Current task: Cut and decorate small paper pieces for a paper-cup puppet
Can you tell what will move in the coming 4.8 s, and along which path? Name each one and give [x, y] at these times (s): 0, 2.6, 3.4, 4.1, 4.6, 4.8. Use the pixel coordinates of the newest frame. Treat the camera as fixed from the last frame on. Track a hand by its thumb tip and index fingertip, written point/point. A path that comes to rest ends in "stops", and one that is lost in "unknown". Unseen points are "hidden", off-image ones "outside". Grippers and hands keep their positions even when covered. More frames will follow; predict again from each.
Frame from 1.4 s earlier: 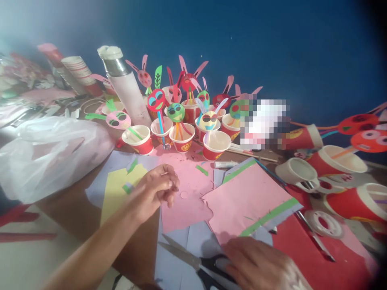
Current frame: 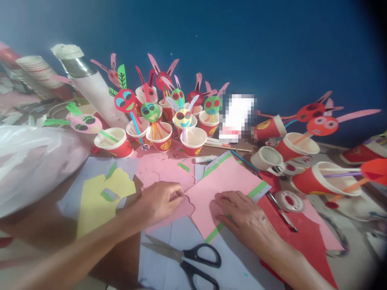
stack of pink, green and blue paper: [225, 196] [181, 190] [143, 188] stops
left hand: [181, 197]/[180, 202] [89, 203]/[90, 204] [191, 225]/[188, 224] [214, 208]/[223, 216] [216, 214]/[223, 217] [224, 227]/[226, 225]
right hand: [223, 211]/[215, 204] [205, 200]/[206, 190] [232, 212]/[227, 213] [230, 233]/[225, 228] [226, 232]/[225, 230] [224, 230]/[226, 235]

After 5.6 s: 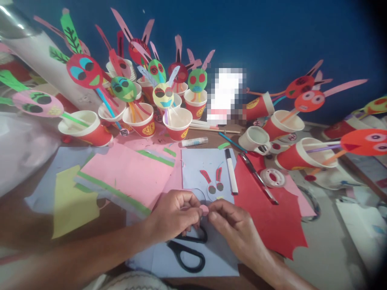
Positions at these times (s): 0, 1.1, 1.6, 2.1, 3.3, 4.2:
small pink paper circle: [204, 209] [205, 228] [194, 233] hidden hidden hidden
left hand: [206, 211]/[198, 217] [187, 179]/[207, 191] [202, 198]/[223, 216] [203, 195]/[227, 214] [175, 160]/[176, 162] [168, 144]/[169, 147]
right hand: [208, 210]/[207, 220] [208, 226]/[209, 233] [198, 232]/[200, 234] [200, 234]/[203, 239] [209, 225]/[209, 233] [208, 226]/[208, 234]

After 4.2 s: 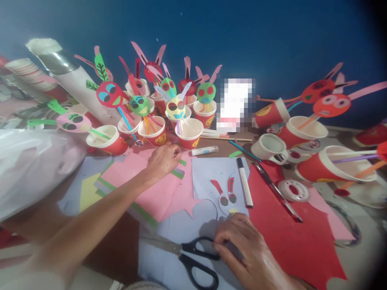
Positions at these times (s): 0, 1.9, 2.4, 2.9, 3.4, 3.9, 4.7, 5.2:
stack of pink, green and blue paper: [140, 184] [119, 200] stops
black-handled scissors: [182, 252] [182, 252] [182, 252] [182, 252] [182, 251] [176, 261] stops
small pink paper circle: hidden hidden hidden hidden [179, 204] [187, 197] [200, 197] [201, 193]
small pink paper circle: hidden hidden [222, 233] [224, 225] hidden hidden hidden hidden
right hand: [221, 241]/[221, 250] [220, 243]/[221, 250] [220, 230]/[226, 239] [221, 222]/[224, 230] [211, 240]/[211, 235] [197, 249]/[205, 255] [224, 219]/[222, 206] [217, 171]/[214, 167]

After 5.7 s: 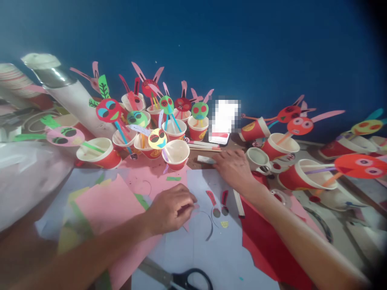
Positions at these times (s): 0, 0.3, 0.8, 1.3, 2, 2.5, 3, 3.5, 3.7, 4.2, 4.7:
small pink paper circle: [196, 205] [196, 204] [196, 205] [196, 205] [195, 205] [192, 199] [191, 195] [193, 197] stops
white marker with black cap: [239, 204] [239, 204] [239, 204] [239, 204] [239, 204] [239, 204] [239, 204] [239, 204] [239, 204] [239, 204] [236, 194]
white tape roll: [279, 197] [279, 197] [279, 197] [279, 197] [279, 197] [279, 197] [278, 199] [258, 201] [243, 200] [215, 183] [215, 183]
white glue pen: [207, 160] [205, 154] hidden hidden [214, 154] stops
left hand: [190, 207]/[192, 211] [190, 206]/[193, 210] [190, 206]/[194, 209] [188, 207]/[192, 211] [192, 205]/[194, 210] [193, 200]/[188, 206] [192, 196]/[187, 201] [191, 197]/[189, 203] stops
right hand: [216, 162]/[214, 161] [205, 159]/[203, 153] [188, 157]/[188, 155] [195, 160]/[189, 162] [228, 206]/[222, 204] [247, 220]/[248, 227] [273, 199]/[280, 190] [258, 207]/[262, 193] [244, 208]/[244, 195] [242, 187]/[241, 183] [238, 199]/[247, 200]

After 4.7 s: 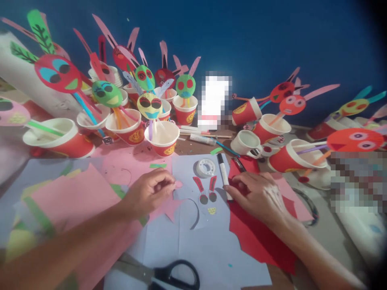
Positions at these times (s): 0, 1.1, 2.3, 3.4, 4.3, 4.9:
white marker with black cap: [224, 176] [231, 167] [209, 170] [196, 178] [186, 191] [172, 210]
left hand: [175, 185]/[175, 190] [173, 185]/[177, 194] [171, 175]/[174, 186] [166, 182]/[167, 190] [177, 191]/[176, 195] [179, 187]/[178, 194]
right hand: [228, 184]/[236, 185] [237, 182]/[239, 177] [208, 183]/[208, 188] [200, 188]/[198, 194] [194, 204]/[195, 213] [191, 215]/[181, 208]

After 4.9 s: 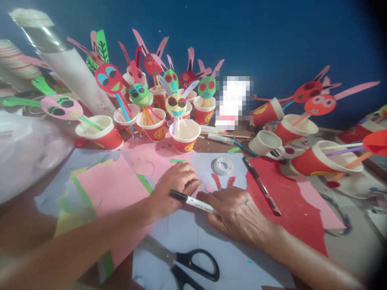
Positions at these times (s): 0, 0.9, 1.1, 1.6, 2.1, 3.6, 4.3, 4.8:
white marker with black cap: [192, 201] [198, 191] [197, 192] [199, 190] [199, 189] [218, 178] [230, 186] [224, 181]
left hand: [199, 180]/[198, 187] [176, 176]/[173, 184] [177, 173]/[172, 183] [176, 177]/[175, 185] [177, 175]/[174, 181] [172, 142]/[175, 162] [182, 146]/[187, 171] [181, 126]/[187, 148]
right hand: [211, 207]/[200, 200] [206, 202]/[211, 209] [206, 204]/[207, 206] [207, 201]/[212, 209] [207, 201]/[212, 209] [212, 190]/[211, 198] [213, 200]/[218, 211] [212, 205]/[210, 211]

